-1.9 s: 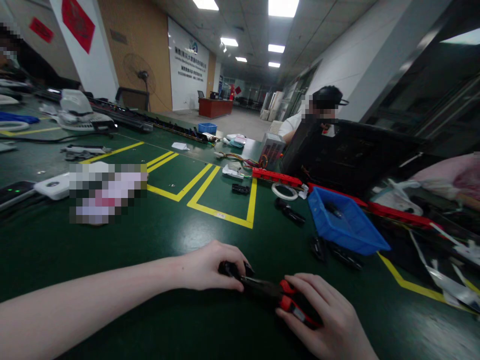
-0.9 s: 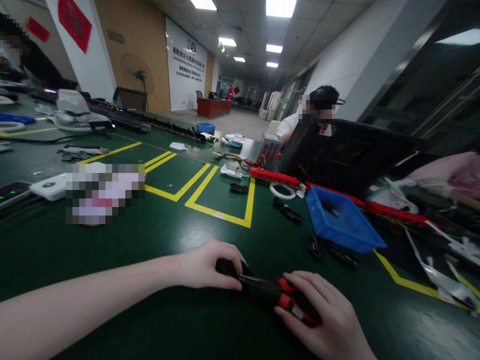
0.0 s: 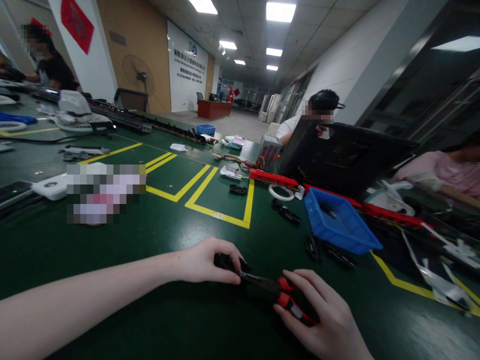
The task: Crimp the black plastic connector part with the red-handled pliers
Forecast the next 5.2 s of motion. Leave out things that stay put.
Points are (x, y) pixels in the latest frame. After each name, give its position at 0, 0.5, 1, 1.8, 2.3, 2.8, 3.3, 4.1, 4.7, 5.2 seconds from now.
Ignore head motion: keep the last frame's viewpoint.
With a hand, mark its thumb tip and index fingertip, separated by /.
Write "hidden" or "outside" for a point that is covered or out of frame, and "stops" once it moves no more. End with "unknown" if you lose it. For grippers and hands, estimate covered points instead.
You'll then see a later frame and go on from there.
red-handled pliers: (277, 290) (275, 292) (275, 293) (274, 293) (274, 292) (275, 291) (271, 292) (279, 273) (284, 266) (280, 271)
black plastic connector part: (231, 263) (231, 267) (231, 268) (231, 270) (231, 270) (232, 271) (232, 273) (232, 265) (233, 268) (237, 271)
left hand: (239, 284)/(241, 276) (238, 291)/(240, 280) (238, 291)/(241, 281) (237, 294)/(240, 282) (237, 294)/(240, 284) (236, 291)/(237, 283) (236, 294)/(237, 285) (236, 278)/(237, 272) (236, 275)/(239, 277) (237, 276)/(234, 283)
right hand: (282, 301)/(284, 273) (278, 302)/(281, 278) (278, 304)/(280, 280) (277, 304)/(278, 280) (278, 302)/(279, 280) (278, 301)/(281, 275) (277, 304)/(281, 279) (283, 285)/(289, 262) (294, 279)/(290, 262) (283, 286)/(290, 252)

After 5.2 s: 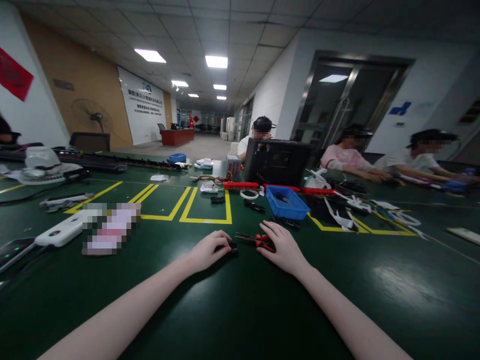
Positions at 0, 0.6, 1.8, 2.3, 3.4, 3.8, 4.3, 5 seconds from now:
right hand: (259, 248)/(259, 226) (268, 255)/(271, 236) (268, 248)/(271, 230) (267, 253)/(268, 234) (265, 256)/(264, 238) (265, 254)/(264, 236) (264, 255)/(265, 237) (265, 258)/(264, 242)

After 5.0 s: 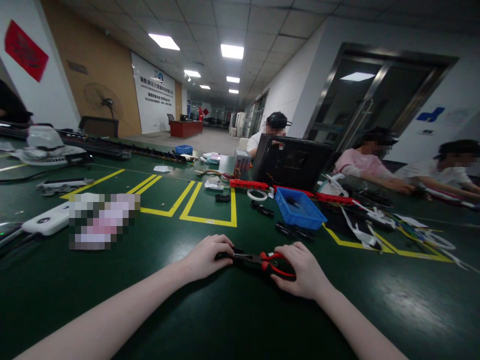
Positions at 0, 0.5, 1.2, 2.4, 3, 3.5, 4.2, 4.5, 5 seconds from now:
left hand: (230, 261)/(234, 259) (232, 259)/(234, 259) (231, 259)/(232, 259) (230, 260)/(237, 254) (231, 259)/(241, 251) (231, 259)/(240, 252) (231, 260)/(235, 258) stops

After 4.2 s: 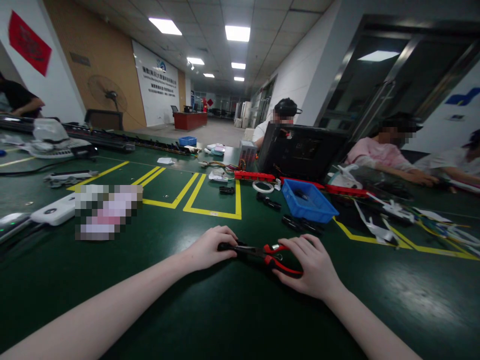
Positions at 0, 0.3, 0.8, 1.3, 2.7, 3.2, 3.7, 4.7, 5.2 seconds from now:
right hand: (277, 268)/(279, 243) (276, 267)/(279, 244) (277, 269)/(277, 249) (277, 267)/(277, 255) (277, 265)/(270, 238) (276, 266)/(275, 243) (276, 262)/(274, 238) (276, 267)/(275, 246) (276, 265)/(274, 245)

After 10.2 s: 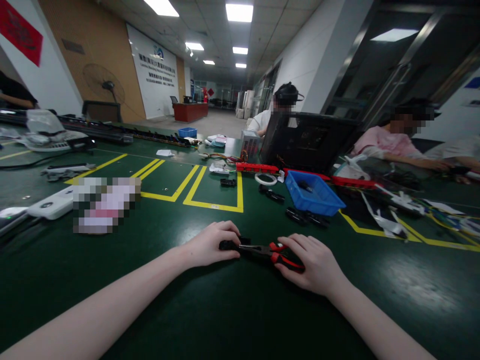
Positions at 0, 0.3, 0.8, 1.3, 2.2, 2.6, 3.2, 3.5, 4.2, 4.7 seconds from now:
right hand: (279, 261)/(278, 240) (279, 261)/(278, 238) (280, 257)/(280, 235) (281, 256)/(280, 234) (283, 254)/(284, 232) (278, 259)/(279, 236) (278, 257)/(278, 235) (278, 255)/(279, 235) (278, 256)/(278, 236) (278, 258)/(277, 238)

